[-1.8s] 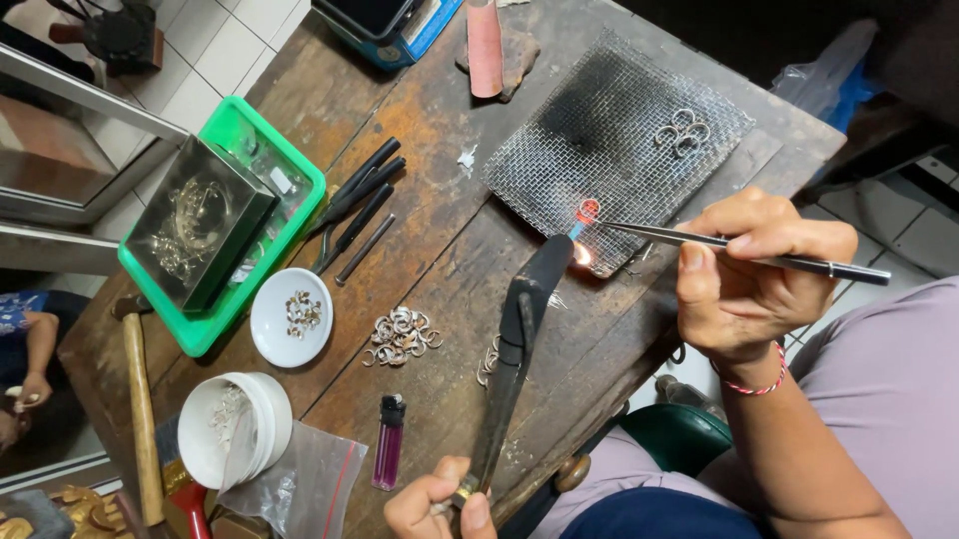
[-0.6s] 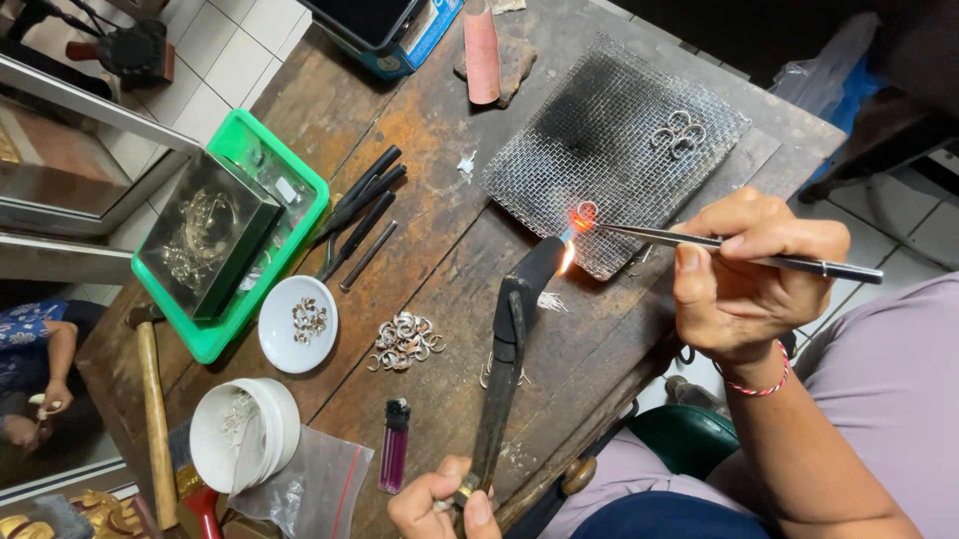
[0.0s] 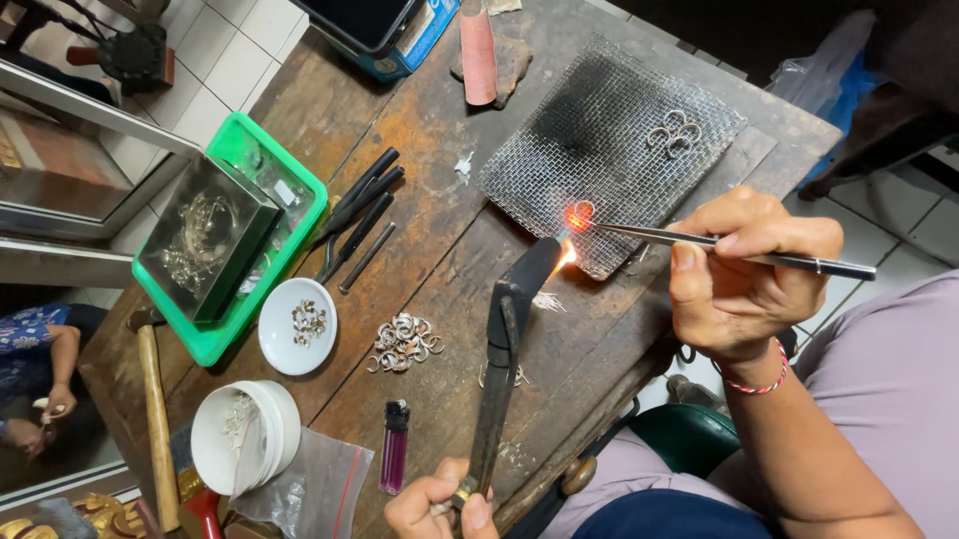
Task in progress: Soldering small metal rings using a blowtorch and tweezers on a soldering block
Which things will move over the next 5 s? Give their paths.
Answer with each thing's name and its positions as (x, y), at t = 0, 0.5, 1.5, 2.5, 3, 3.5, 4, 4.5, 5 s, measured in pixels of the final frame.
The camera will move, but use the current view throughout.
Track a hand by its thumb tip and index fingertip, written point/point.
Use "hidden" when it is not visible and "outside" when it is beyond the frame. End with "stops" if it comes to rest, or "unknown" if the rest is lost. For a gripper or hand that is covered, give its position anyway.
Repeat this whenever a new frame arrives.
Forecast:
black blowtorch: (501, 365) (505, 363) (501, 365) (414, 373) (441, 380) (458, 369) (456, 370) (453, 373) (454, 360)
metal tweezers: (736, 249) (738, 249) (739, 249) (674, 318) (608, 338) (714, 289) (689, 236) (715, 239) (818, 205)
small silver ring: (583, 211) (583, 211) (583, 211) (583, 211) (583, 211) (583, 211) (583, 211) (594, 207) (666, 168)
left hand: (476, 496)/(444, 490) (481, 495)/(448, 486) (479, 497)/(446, 491) (412, 513)/(412, 511) (421, 532)/(404, 517) (439, 526)/(413, 513) (435, 526)/(411, 511) (439, 519)/(409, 511) (446, 493)/(440, 527)
right hand: (688, 237)/(738, 246) (687, 237)/(740, 245) (690, 238)/(741, 246) (633, 312)/(677, 320) (578, 338)/(599, 340) (660, 273)/(716, 281) (649, 222)/(689, 224) (678, 225)/(725, 237) (765, 189)/(807, 199)

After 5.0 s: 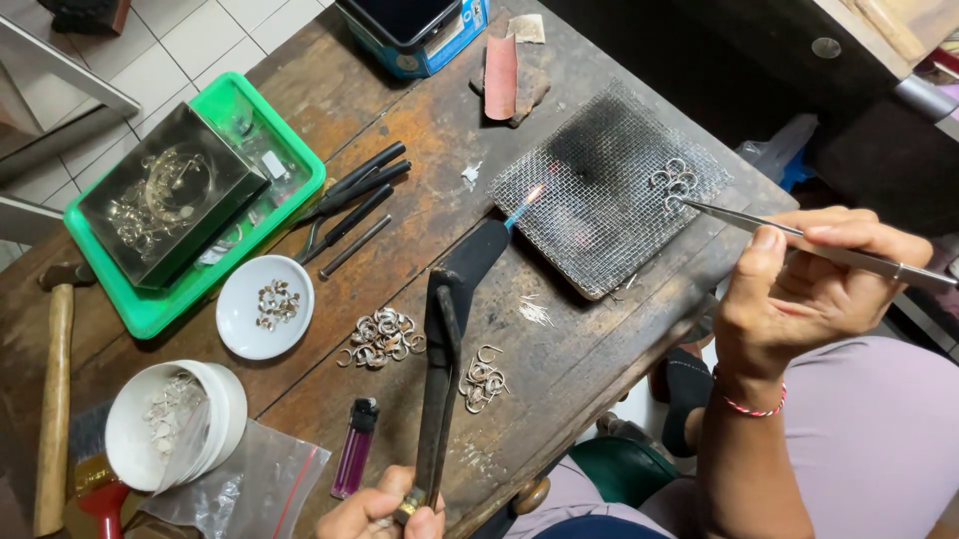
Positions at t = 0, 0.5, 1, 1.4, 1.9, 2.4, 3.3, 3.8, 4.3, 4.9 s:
black blowtorch: (444, 359) (469, 359) (475, 371) (484, 364) (486, 361) (498, 361) (532, 369) (504, 368) (481, 344) (519, 344)
metal tweezers: (821, 247) (707, 330) (577, 373) (661, 376) (638, 303) (727, 287) (723, 251) (770, 257) (760, 281) (723, 287)
small silver ring: hidden hidden hidden hidden (591, 211) (588, 221) (591, 235) stops
left hand: (424, 495)/(409, 533) (425, 520)/(400, 505) (422, 532)/(401, 514) (426, 522)/(400, 507) (440, 513)/(409, 495) (448, 503)/(420, 490) (456, 513)/(436, 495) (444, 513)/(419, 497) (412, 511)/(375, 481) (434, 502)/(406, 473)
right hand: (776, 228)/(813, 240) (681, 325)/(734, 342) (541, 372)/(563, 370) (606, 359)/(638, 367) (639, 315)/(624, 311) (686, 272)/(718, 281) (681, 239)/(714, 247) (742, 241)/(776, 245) (726, 270)/(772, 272) (690, 274)/(733, 282)

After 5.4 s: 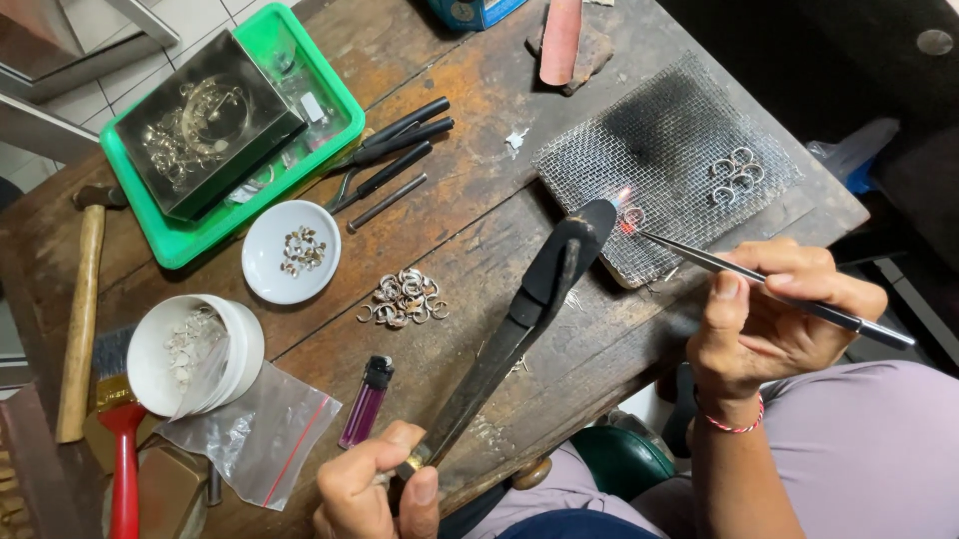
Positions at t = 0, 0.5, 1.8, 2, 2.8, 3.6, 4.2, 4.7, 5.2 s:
black blowtorch: (515, 326) (523, 329) (552, 337) (555, 338) (526, 335) (554, 344) stops
left hand: (422, 471)/(392, 448) (426, 468)/(398, 447) (440, 472)/(412, 453) (442, 473)/(415, 452) (430, 477)/(397, 460) (442, 474)/(417, 456) stops

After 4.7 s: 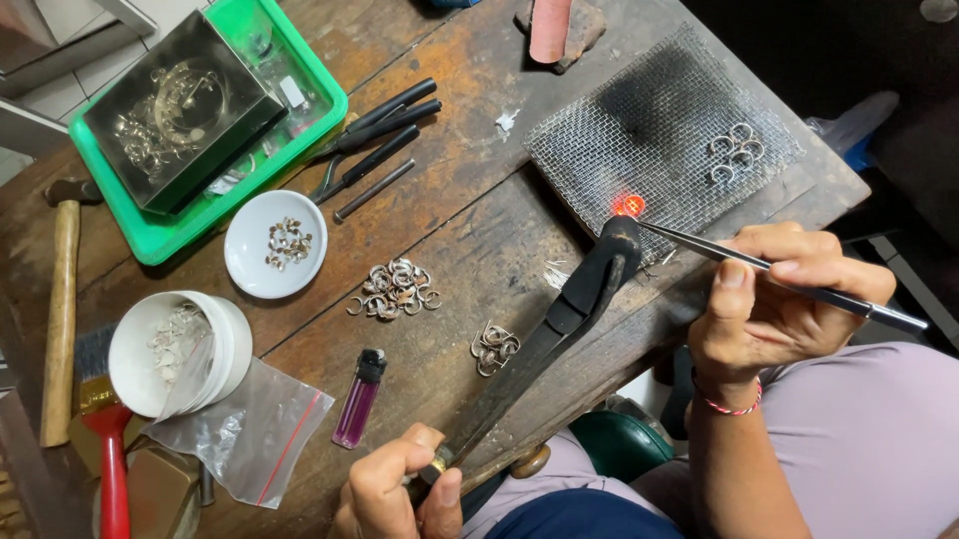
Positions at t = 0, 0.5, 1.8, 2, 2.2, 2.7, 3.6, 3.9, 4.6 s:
black blowtorch: (550, 331) (549, 334) (548, 334) (536, 331) (547, 337) (548, 332) (508, 327) (518, 324) (519, 330)
metal tweezers: (781, 274) (779, 275) (781, 274) (780, 274) (779, 277) (782, 268) (678, 334) (661, 335) (779, 255)
left hand: (442, 470)/(414, 449) (445, 469)/(418, 449) (440, 471)/(414, 454) (435, 474)/(406, 456) (441, 471)/(414, 452) (443, 472)/(418, 451) (399, 503)/(364, 474) (406, 496)/(372, 467) (414, 480)/(387, 465)
right hand: (742, 260)/(795, 279) (743, 258)/(795, 278) (740, 257)/(793, 279) (742, 258)/(792, 278) (742, 256)/(793, 279) (745, 254)/(796, 274) (628, 325)/(666, 333) (613, 322)/(640, 327) (737, 232)/(779, 253)

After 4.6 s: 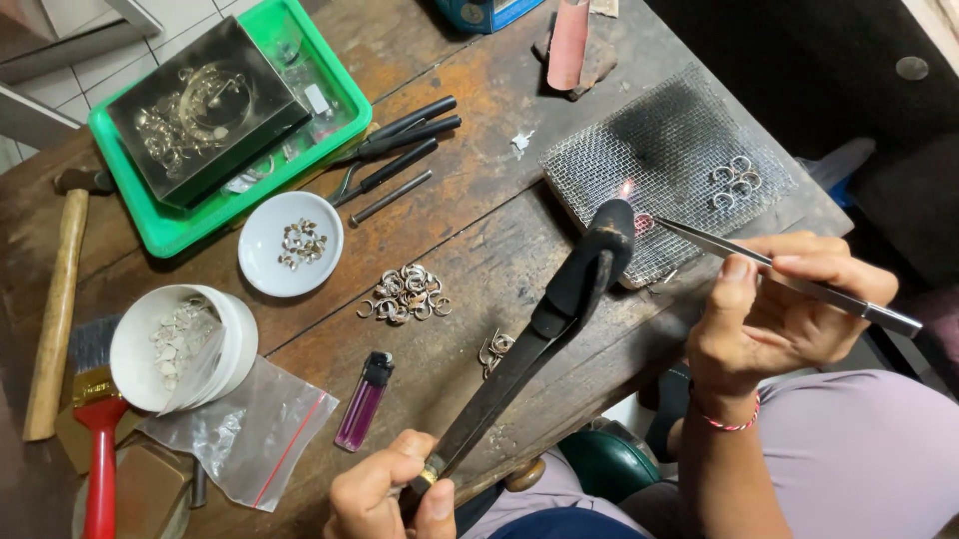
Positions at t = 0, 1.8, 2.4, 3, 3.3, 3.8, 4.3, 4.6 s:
black blowtorch: (536, 335) (516, 339) (540, 312) (551, 308) (553, 309) (559, 327) (536, 326) (524, 317)
metal tweezers: (785, 273) (892, 225) (733, 359) (620, 377) (628, 366) (628, 371) (746, 347) (701, 365)
small silver ring: (641, 223) (735, 177) hidden hidden hidden hidden hidden hidden
left hand: (432, 477)/(403, 463) (426, 479)/(396, 465) (439, 484)/(408, 449) (446, 481)/(413, 442) (444, 483)/(414, 450) (454, 487)/(423, 451) (440, 471)/(417, 450) (438, 465)/(412, 443)
right hand: (746, 251)/(785, 271) (867, 207)/(896, 221) (704, 357)/(772, 364) (575, 371)/(607, 374) (584, 362)/(620, 364) (584, 367)/(609, 380) (696, 348)/(747, 356) (676, 377)/(684, 373)

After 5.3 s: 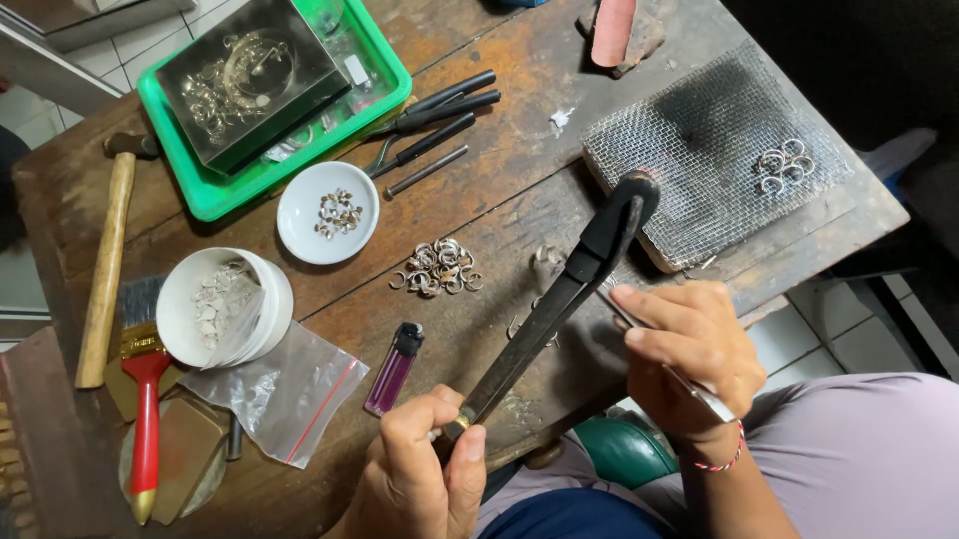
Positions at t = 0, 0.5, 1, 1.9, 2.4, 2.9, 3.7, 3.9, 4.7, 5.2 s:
black blowtorch: (568, 287) (558, 293) (558, 300) (568, 296) (575, 313) (572, 311) (585, 318) (583, 318) (552, 313) (557, 307)
metal tweezers: (659, 347) (769, 309) (664, 290) (733, 280) (825, 300) (840, 260) (833, 270) (845, 263) (840, 274) (837, 269)
small silver ring: hidden (563, 249) (563, 249) (707, 180) (687, 195) stops
small silver ring: (541, 258) (554, 232) stops
right hand: (647, 347)/(639, 343) (725, 288)/(759, 313) (628, 280)/(654, 280) (732, 285)/(708, 279) (784, 276)/(810, 288) (803, 245)/(851, 257) (796, 256)/(840, 269) (810, 248)/(856, 267) (807, 257)/(852, 274) (801, 257)/(846, 273)

